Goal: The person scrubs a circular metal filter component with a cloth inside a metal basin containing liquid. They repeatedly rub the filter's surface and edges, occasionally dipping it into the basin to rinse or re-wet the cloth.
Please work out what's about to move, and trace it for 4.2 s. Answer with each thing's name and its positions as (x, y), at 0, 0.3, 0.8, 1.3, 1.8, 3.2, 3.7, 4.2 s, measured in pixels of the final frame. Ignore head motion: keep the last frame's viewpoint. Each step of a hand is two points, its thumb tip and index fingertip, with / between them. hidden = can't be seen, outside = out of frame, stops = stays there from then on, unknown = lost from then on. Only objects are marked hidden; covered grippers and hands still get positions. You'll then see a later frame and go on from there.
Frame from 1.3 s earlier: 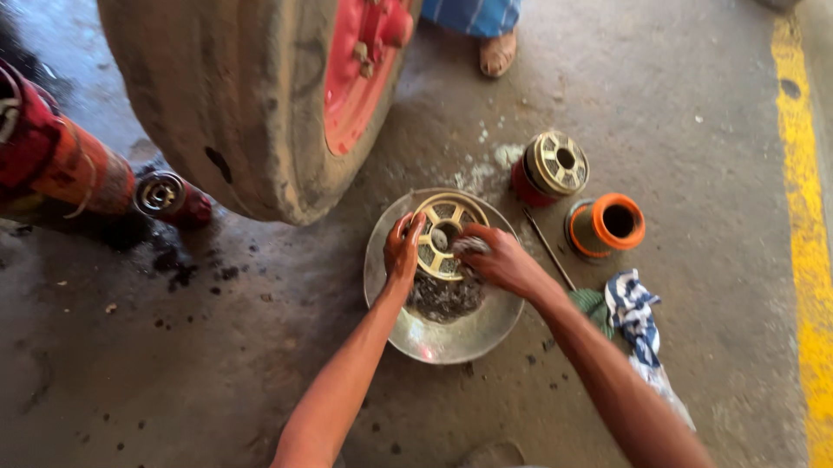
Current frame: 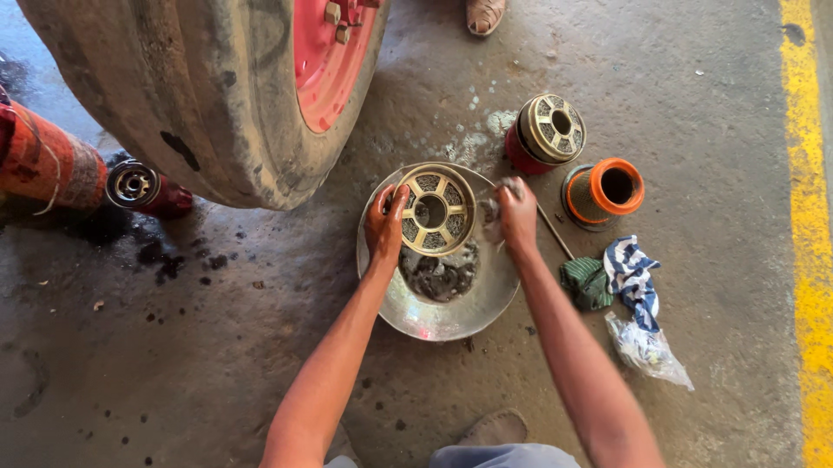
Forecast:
round brass-colored metal filter: (432, 211) (427, 204) (429, 205) (431, 214) (433, 213) (459, 191) (502, 221) (483, 236)
dirty gray scrubbing cloth: (493, 212) (465, 246) (445, 266) (487, 277) (466, 218) (456, 277) stops
left hand: (403, 188)/(395, 185) (394, 184)/(387, 180) (394, 182)/(392, 179) (400, 194)/(395, 193) (405, 191)/(398, 189) (474, 217)/(451, 174) (480, 242)/(498, 211) (429, 205)/(438, 204)
right hand: (498, 188)/(493, 190) (456, 266)/(466, 234) (448, 263)/(454, 238) (483, 244)/(470, 247) (466, 208)/(447, 199) (510, 217)/(477, 212) (554, 220)/(525, 202) (522, 224)/(503, 215)

